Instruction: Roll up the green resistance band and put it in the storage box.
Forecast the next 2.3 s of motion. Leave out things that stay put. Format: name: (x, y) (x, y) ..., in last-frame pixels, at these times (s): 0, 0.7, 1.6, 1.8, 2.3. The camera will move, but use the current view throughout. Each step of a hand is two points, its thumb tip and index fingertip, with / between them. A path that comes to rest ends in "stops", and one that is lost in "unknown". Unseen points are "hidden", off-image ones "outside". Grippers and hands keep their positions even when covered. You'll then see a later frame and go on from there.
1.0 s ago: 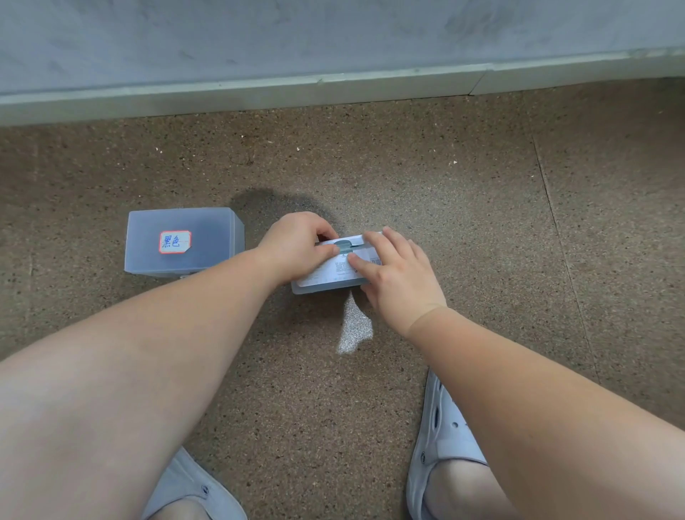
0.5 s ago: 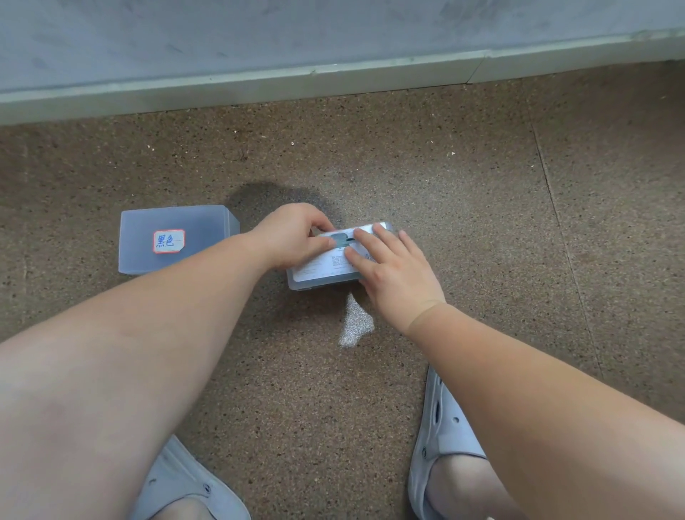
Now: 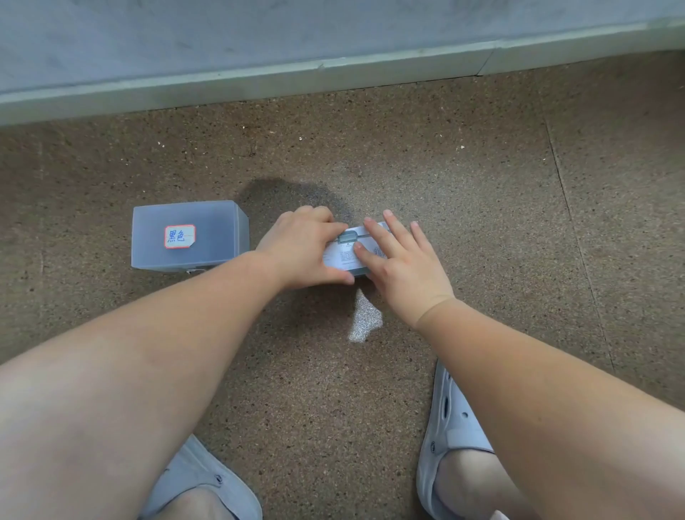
clear plastic storage box with white insert: (342, 253) (340, 227) (324, 222) (302, 216) (294, 220)
left hand: (350, 274)/(343, 232) (330, 255)/(330, 207) (314, 294)/(311, 240) (294, 287)/(290, 232) (245, 311)/(234, 269)
right hand: (374, 276)/(365, 250) (365, 241)/(360, 214) (338, 253)/(349, 218) (324, 247)/(331, 215) (319, 258)/(319, 214)

